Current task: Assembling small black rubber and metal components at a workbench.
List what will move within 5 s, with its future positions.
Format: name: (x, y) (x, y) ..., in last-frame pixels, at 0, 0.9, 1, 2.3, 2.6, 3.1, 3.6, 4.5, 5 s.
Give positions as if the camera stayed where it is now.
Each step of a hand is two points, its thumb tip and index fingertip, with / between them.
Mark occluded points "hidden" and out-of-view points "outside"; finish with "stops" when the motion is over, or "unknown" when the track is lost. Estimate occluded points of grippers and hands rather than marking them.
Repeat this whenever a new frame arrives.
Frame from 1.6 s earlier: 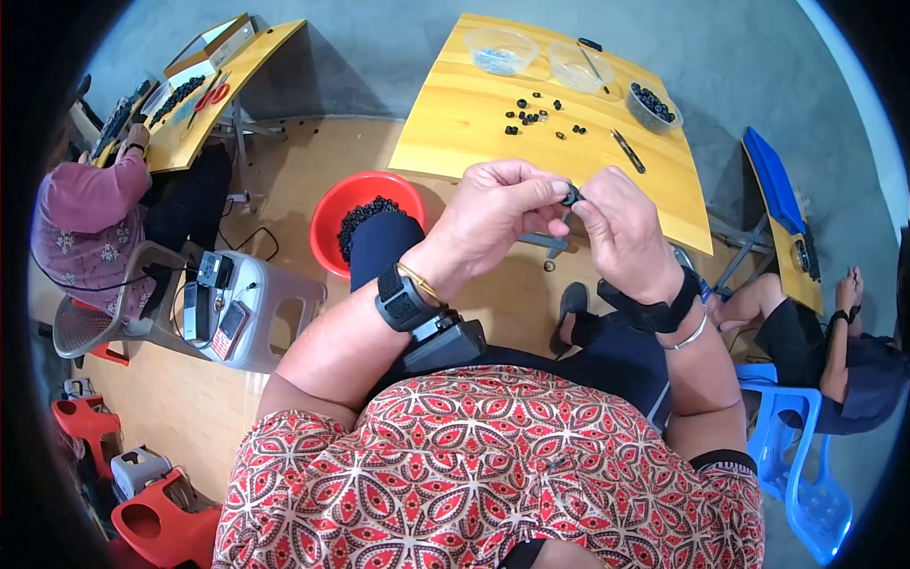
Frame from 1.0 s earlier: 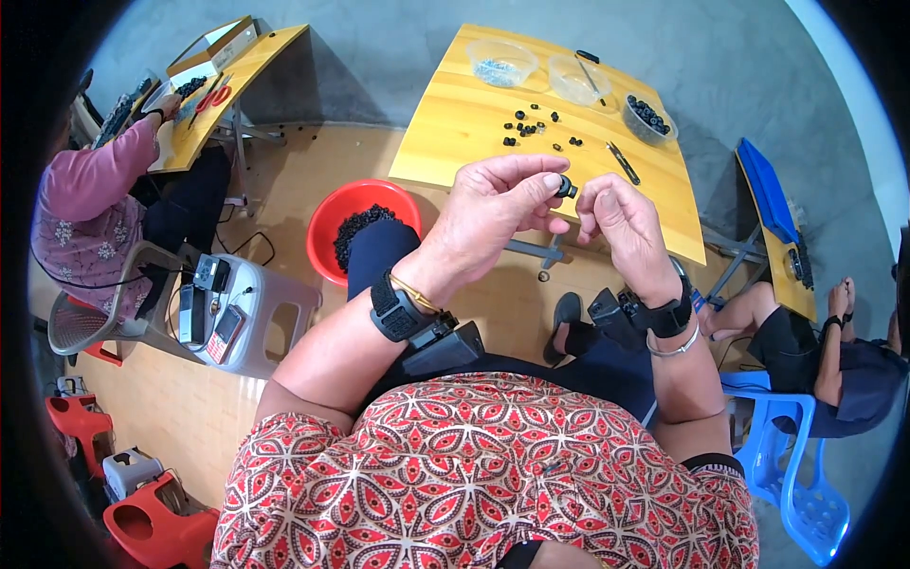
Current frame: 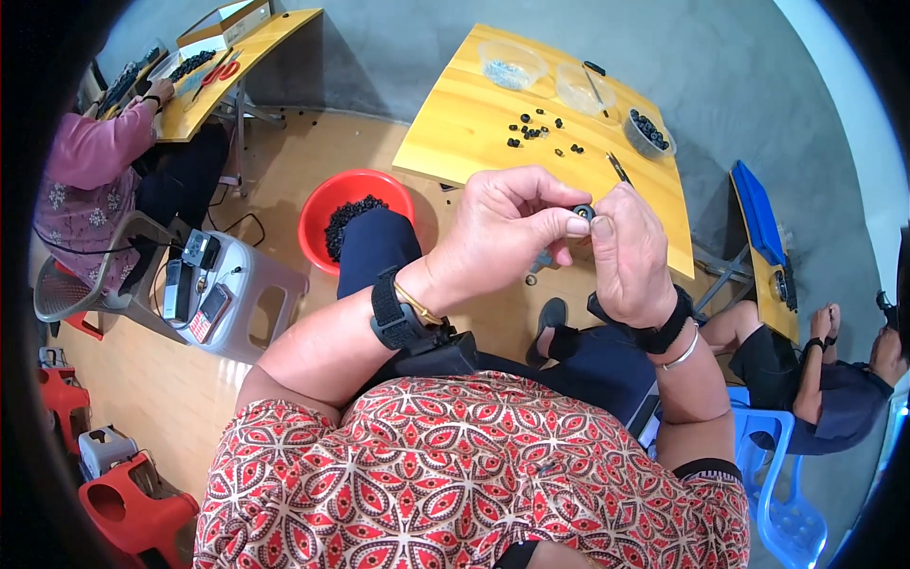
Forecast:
round black rubber assembly: (583, 213) (575, 199) (576, 200) (565, 187) (566, 183) (569, 190) (613, 177) hidden hidden
left hand: (575, 219)/(581, 206) (564, 206)/(574, 187) (566, 209)/(575, 188) (543, 182)/(558, 182) (542, 179)/(558, 181) (551, 186)/(565, 184) (523, 178)/(532, 179) (504, 165)/(489, 158) (354, 144)/(366, 142)
right hand: (593, 223)/(599, 225) (588, 221)/(581, 205) (587, 221)/(580, 204) (584, 195)/(575, 187) (592, 191)/(585, 179) (573, 201)/(573, 185) (617, 179)/(615, 179) (644, 157)/(643, 158) (582, 207)/(582, 204)

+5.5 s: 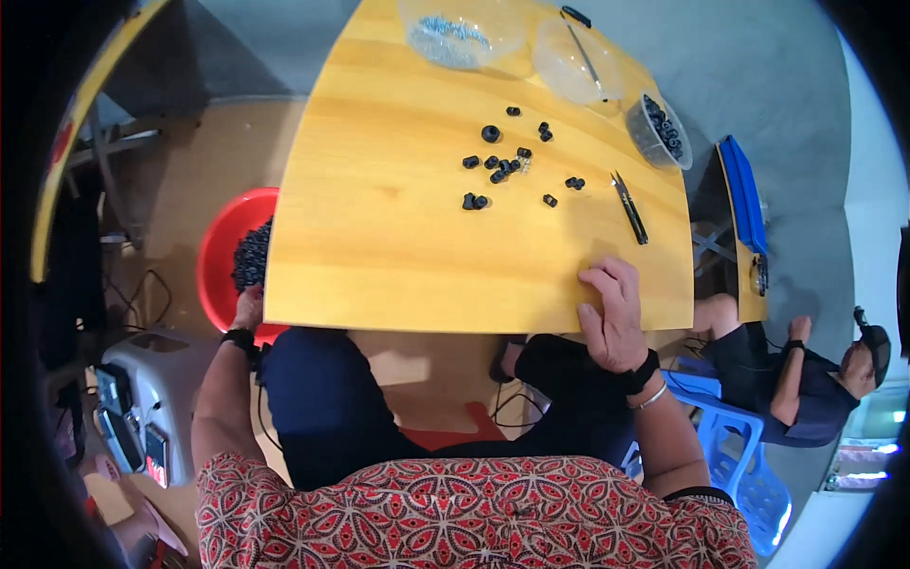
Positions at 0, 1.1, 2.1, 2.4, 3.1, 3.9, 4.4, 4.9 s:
handful of black rubber parts: hidden hidden (393, 189) (477, 165) (482, 150) (467, 164) stops
left hand: (267, 297)/(268, 291) (289, 319)/(287, 323) (392, 137)/(388, 193) (465, 168)/(430, 184) (466, 166)/(438, 160) (426, 212)/(420, 127) (408, 187)/(423, 135) (228, 299)/(231, 297)
right hand: (582, 309)/(587, 278) (581, 313)/(585, 284) (465, 197)/(441, 155) (490, 179)/(488, 163) (477, 159)/(469, 148) (572, 283)/(579, 234) (529, 299)/(524, 246) (410, 207)/(374, 170)

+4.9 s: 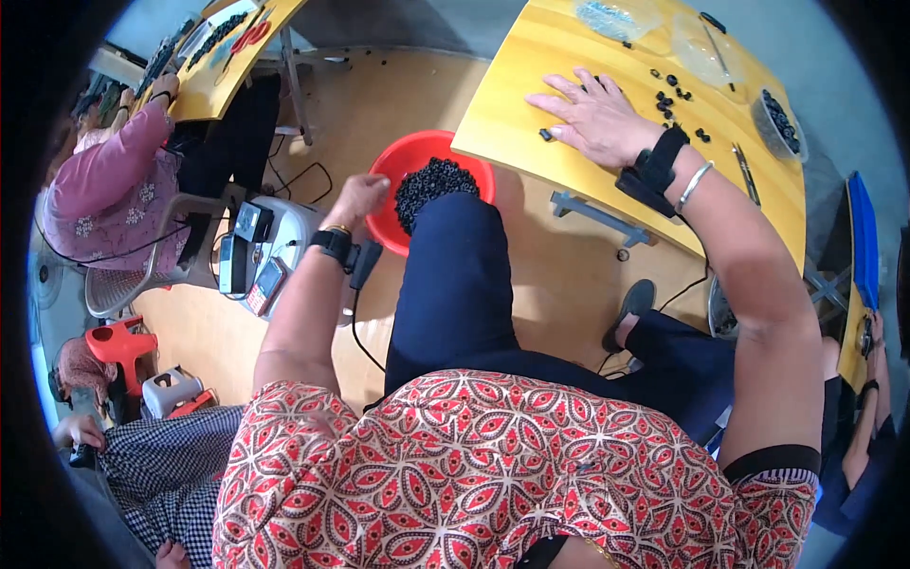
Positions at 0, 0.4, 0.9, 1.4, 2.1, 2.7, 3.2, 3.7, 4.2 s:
red plastic basin of black parts: (428, 189) (424, 193) (411, 204) (425, 197) stops
handful of black rubber parts: hidden hidden hidden hidden (413, 221) (375, 165) (406, 90) (582, 79) (621, 91)
left hand: (386, 183)/(388, 186) (405, 234)/(404, 237) (383, 209)/(372, 198) (457, 207)/(445, 182) (408, 222)/(408, 220) (369, 155)/(377, 153) (413, 67)/(433, 68) (590, 86)/(582, 87) (604, 105)/(607, 92)
right hand: (564, 122)/(540, 91) (629, 110)/(605, 82) (662, 221)/(669, 185) (667, 236)/(680, 202) (666, 222)/(672, 185) (559, 154)/(539, 129) (628, 107)/(626, 95) (635, 122)/(631, 115) (617, 91)/(602, 64)

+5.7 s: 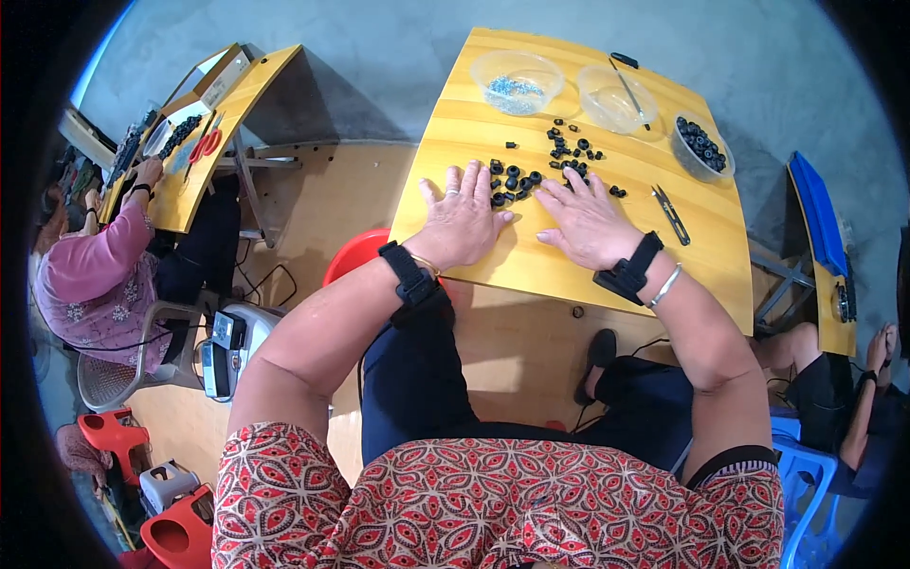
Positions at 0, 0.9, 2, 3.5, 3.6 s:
left hand: (503, 217)/(478, 172) (526, 274)/(505, 211) (525, 298)/(527, 243) (490, 184)/(501, 181) (492, 185)/(502, 181)
right hand: (542, 236)/(542, 193) (647, 256)/(646, 245) (606, 189)/(609, 188) (597, 205)/(595, 211) (598, 204)/(598, 208)

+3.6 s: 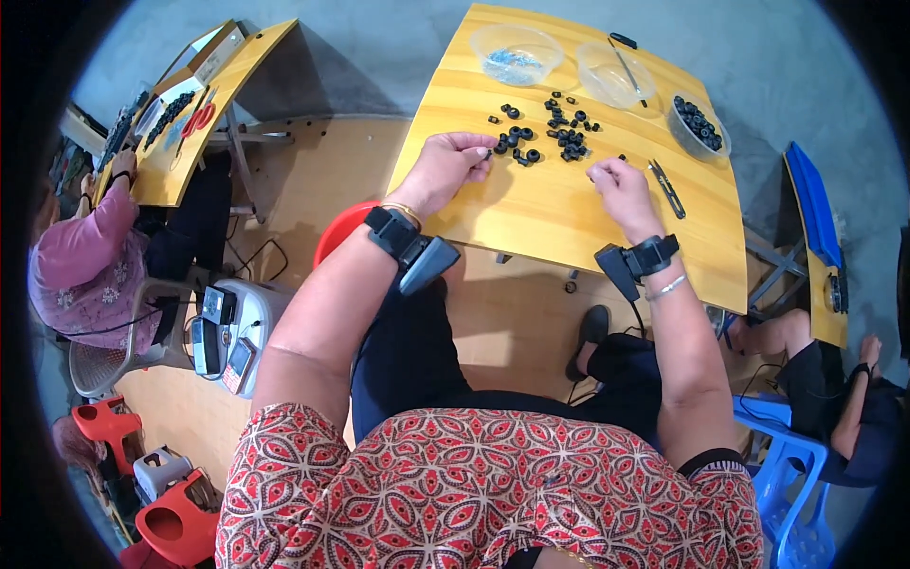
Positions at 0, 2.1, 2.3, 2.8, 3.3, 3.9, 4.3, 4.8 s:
small black rubber sleeve: (489, 151) hidden hidden (507, 183) (503, 183) hidden hidden hidden
pinch of small metal springs: hidden hidden hidden hidden (497, 54) (619, 145) (613, 168) (593, 165)
left hand: (484, 151)/(495, 148) (505, 177)/(507, 172) (509, 183)/(509, 176) (513, 189)/(512, 183) (512, 189)/(510, 184) (512, 186)/(514, 178) (508, 185)/(506, 177) (489, 176)/(497, 155)
right hand: (590, 173)/(590, 178) (604, 25)/(599, 31) (505, 31)/(508, 41) (476, 65)/(492, 73) (491, 46)/(507, 58) (609, 121)/(618, 144) (601, 142)/(614, 154) (552, 131)/(552, 131)

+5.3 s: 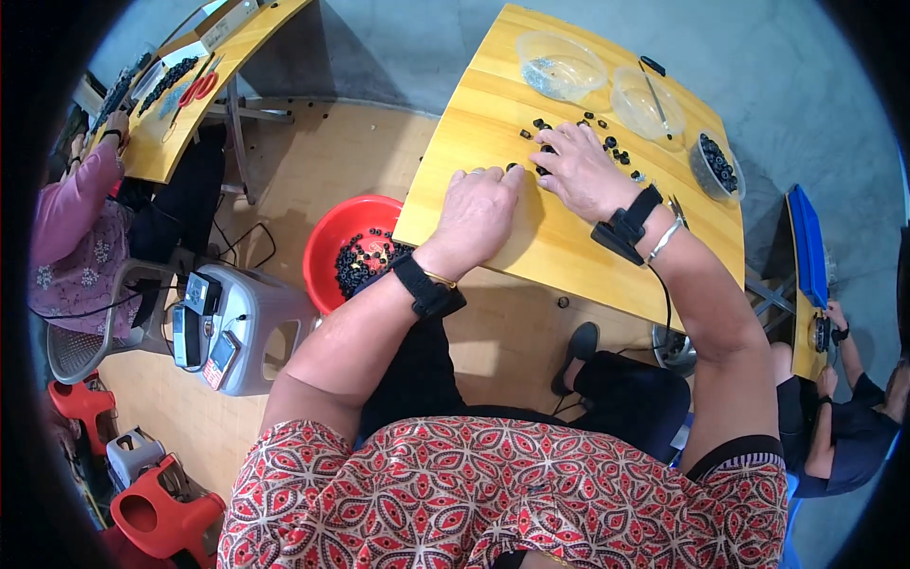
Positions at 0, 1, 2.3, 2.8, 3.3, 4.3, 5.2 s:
small black rubber sleeve: hidden hidden hidden (549, 214) (563, 229) (587, 289) (572, 294)
left hand: (506, 199)/(512, 183) (503, 202)/(511, 178) (532, 190)/(535, 180) (542, 213)/(557, 218) (555, 229)/(570, 229) (581, 286)/(586, 296) (567, 289)/(572, 300)
right hand: (546, 183)/(535, 162) (533, 180)/(525, 150) (636, 245)/(635, 231) (622, 187)/(624, 187) (626, 226)/(627, 214) (646, 222)/(648, 219) (630, 190)/(628, 192)

